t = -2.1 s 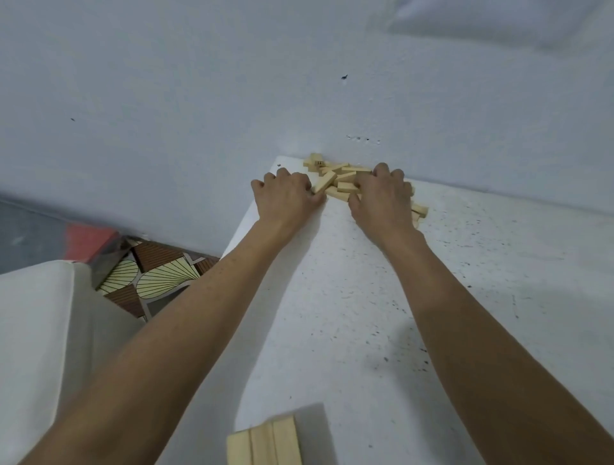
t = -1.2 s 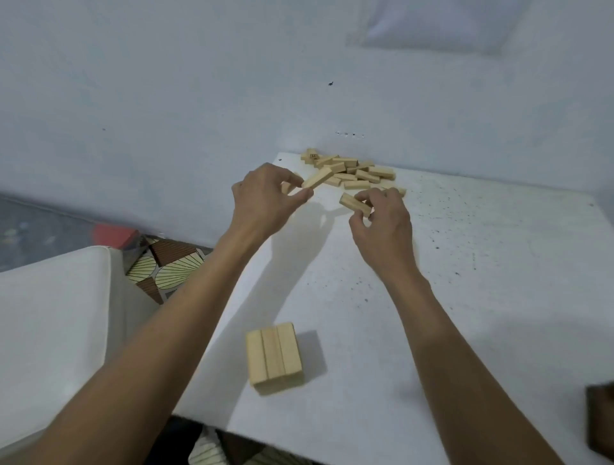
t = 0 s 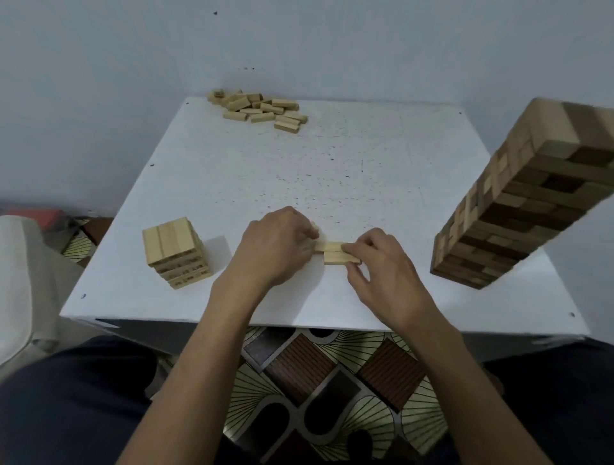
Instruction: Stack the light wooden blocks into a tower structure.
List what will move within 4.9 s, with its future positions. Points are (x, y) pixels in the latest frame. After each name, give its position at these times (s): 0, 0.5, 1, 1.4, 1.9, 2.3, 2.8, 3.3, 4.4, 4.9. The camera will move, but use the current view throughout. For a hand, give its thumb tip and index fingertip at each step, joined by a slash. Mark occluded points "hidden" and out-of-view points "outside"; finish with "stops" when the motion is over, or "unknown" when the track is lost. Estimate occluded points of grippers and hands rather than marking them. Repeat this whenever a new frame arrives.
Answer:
light wooden block: (327, 246) (325, 245) (326, 244) (326, 244) (326, 244) (326, 244) (326, 243) (327, 244) (288, 220) (170, 229)
light wooden block: (341, 258) (332, 257) (329, 253) (328, 254) (327, 255) (327, 254) (326, 254) (327, 254) (290, 233) (174, 242)
light wooden block: hidden (319, 231) (327, 234) (326, 233) (325, 234) (326, 234) (326, 233) (326, 234) (285, 208) (166, 217)
left hand: (309, 236)/(317, 229) (299, 235)/(316, 228) (325, 260)/(326, 239) (323, 257)/(316, 223) (317, 256)/(300, 224) (306, 257)/(298, 229) (319, 253)/(303, 210) (312, 258)/(303, 204) (277, 239)/(251, 157) (158, 252)/(108, 172)
right hand: (351, 264)/(345, 248) (344, 261)/(340, 248) (336, 261)/(341, 234) (338, 255)/(350, 229) (333, 264)/(349, 224) (336, 262)/(350, 222) (337, 252)/(349, 214) (343, 256)/(341, 211) (303, 242)/(301, 166) (193, 247)/(169, 161)

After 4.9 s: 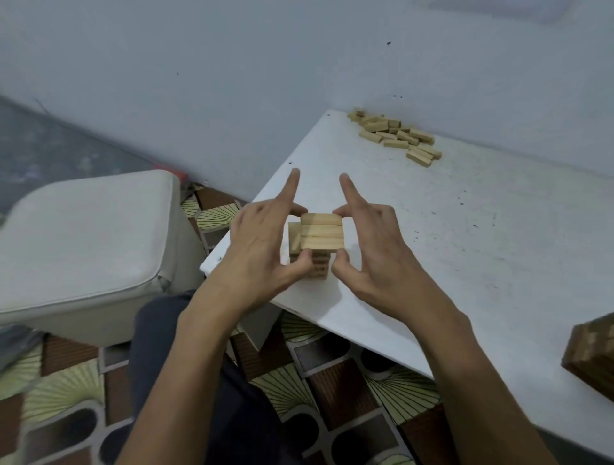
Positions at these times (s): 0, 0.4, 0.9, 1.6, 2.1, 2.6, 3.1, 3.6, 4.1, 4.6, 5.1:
light wooden block: (321, 231) (308, 231) stops
light wooden block: (321, 244) (308, 242) stops
light wooden block: (321, 220) (307, 219) stops
left hand: (313, 250)/(294, 169) (298, 248)/(278, 174) (298, 251)/(279, 178) (281, 238)/(273, 211) (294, 242)/(283, 213) (295, 240)/(283, 215) (288, 243)/(284, 217) (277, 242)/(284, 218) (270, 232)/(280, 214) (327, 149)/(335, 143) (373, 141)/(383, 130)
right hand: (333, 253)/(345, 174) (320, 249)/(327, 174) (321, 251)/(326, 179) (338, 230)/(336, 203) (327, 239)/(329, 210) (327, 243)/(328, 211) (330, 243)/(329, 214) (334, 234)/(324, 218) (347, 231)/(334, 214) (389, 153)/(383, 145) (425, 155)/(419, 152)

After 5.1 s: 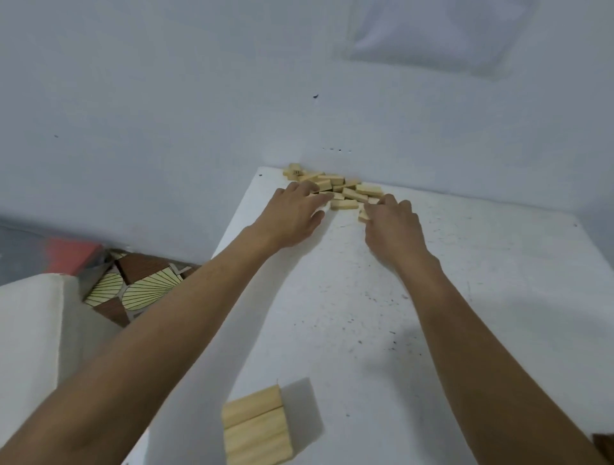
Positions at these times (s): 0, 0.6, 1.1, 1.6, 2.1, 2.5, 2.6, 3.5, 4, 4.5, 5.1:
light wooden block: (344, 204) (347, 214) (362, 263) (408, 343) (425, 396) (434, 434) (435, 435) (437, 447) (444, 456) outside (227, 451)
light wooden block: (372, 226) (369, 227) (379, 276) (422, 354) (440, 417) (454, 443) (455, 443) (456, 457) (463, 463) outside (249, 447)
light wooden block: (366, 218) (364, 233) (376, 285) (421, 367) (447, 430) (472, 457) (473, 455) (474, 463) outside outside (271, 445)
left hand: (318, 211)/(327, 194) (329, 219)/(332, 211) (355, 265)/(349, 261) (402, 348)/(404, 341) (417, 431)/(420, 388) outside/(437, 397) outside/(438, 400) outside/(453, 396) outside/(453, 374) outside/(387, 339) outside/(208, 331)
right hand: (379, 220)/(371, 214) (376, 234)/(368, 222) (388, 286)/(376, 270) (433, 377)/(422, 345) (472, 437)/(432, 400) outside/(442, 430) outside/(445, 430) outside/(453, 427) outside/(465, 422) outside/(421, 425) outside/(239, 375)

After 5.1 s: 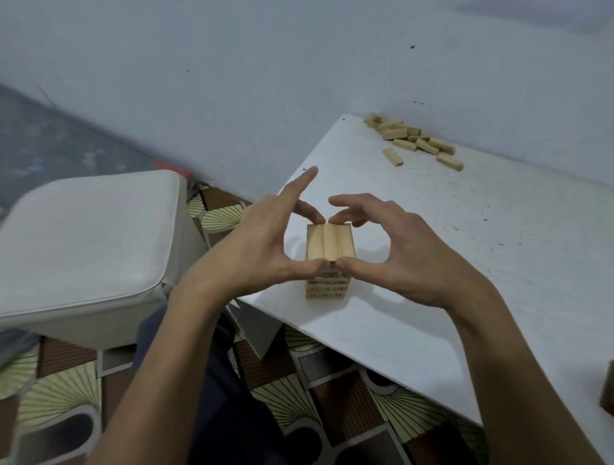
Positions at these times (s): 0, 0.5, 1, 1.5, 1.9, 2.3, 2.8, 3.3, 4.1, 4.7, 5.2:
left hand: (331, 264)/(316, 166) (328, 267)/(314, 171) (329, 273)/(314, 180) (328, 277)/(309, 176) (330, 276)/(305, 177) (298, 257)/(295, 225) (311, 260)/(298, 221) (307, 263)/(297, 227) (303, 268)/(297, 233) (309, 267)/(302, 235) (302, 227)/(298, 190)
right hand: (338, 264)/(330, 202) (337, 268)/(331, 202) (335, 272)/(329, 203) (338, 275)/(333, 203) (339, 270)/(349, 192) (379, 255)/(366, 219) (366, 255)/(358, 219) (364, 260)/(354, 225) (366, 264)/(353, 232) (359, 263)/(340, 239) (391, 224)/(393, 195)

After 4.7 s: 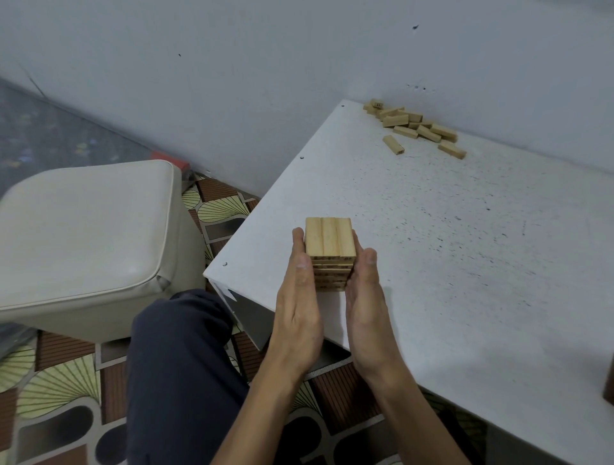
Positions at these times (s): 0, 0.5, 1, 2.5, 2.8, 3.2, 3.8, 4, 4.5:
light wooden block: (393, 145) (393, 145) (393, 145) (391, 140) (403, 147) (477, 199) (475, 288) (473, 299) (469, 310)
light wooden block: hidden hidden hidden (389, 125) (406, 132) (485, 178) (470, 272) (468, 275) (455, 303)
light wooden block: (452, 150) (452, 150) (450, 131) (437, 136) (450, 166) (495, 245) (512, 321) (506, 323) (503, 329)
left hand: (307, 259)/(300, 226) (300, 217)/(295, 178) (384, 137)/(397, 121) (392, 140)/(379, 141) (400, 146)/(394, 146) (487, 196)/(464, 190) (474, 284)/(445, 279) (472, 294)/(441, 290) (460, 321)/(462, 297)
right hand: (360, 254)/(339, 230) (392, 213)/(395, 184) (437, 133)/(437, 125) (443, 145)/(442, 136) (449, 172)/(448, 162) (485, 247)/(484, 229) (504, 319)/(495, 299) (500, 325)/(492, 304) (494, 321)/(486, 308)

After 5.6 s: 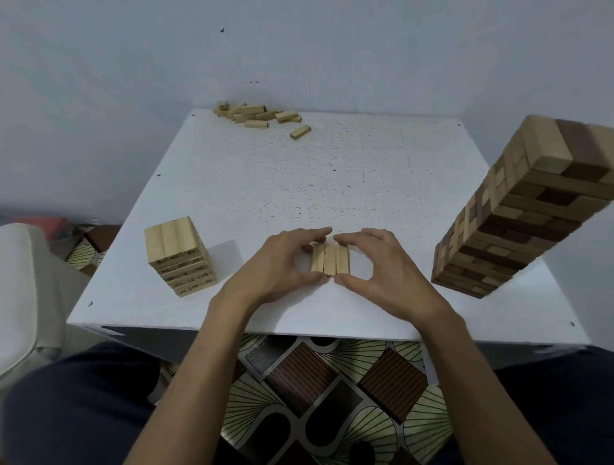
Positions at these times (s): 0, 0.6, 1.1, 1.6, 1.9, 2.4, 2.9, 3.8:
light wooden block: (330, 259) (330, 258) (328, 260) (259, 240) (188, 234) (259, 248) (311, 270) (309, 270)
light wooden block: (319, 257) (319, 258) (315, 259) (242, 243) (171, 238) (244, 252) (299, 272) (313, 260)
light wooden block: (342, 260) (342, 258) (341, 259) (275, 237) (206, 228) (275, 245) (323, 269) (304, 279)
left hand: (327, 275)/(331, 226) (328, 275)/(329, 224) (330, 276)/(325, 218) (265, 263)/(242, 172) (197, 261)/(170, 178) (268, 271)/(256, 211) (314, 287)/(312, 250) (287, 280)/(303, 230)
right hand: (336, 276)/(335, 233) (334, 277)/(333, 233) (336, 279)/(331, 230) (268, 265)/(249, 195) (200, 256)/(181, 204) (270, 269)/(272, 253) (318, 286)/(317, 276) (313, 291)/(314, 267)

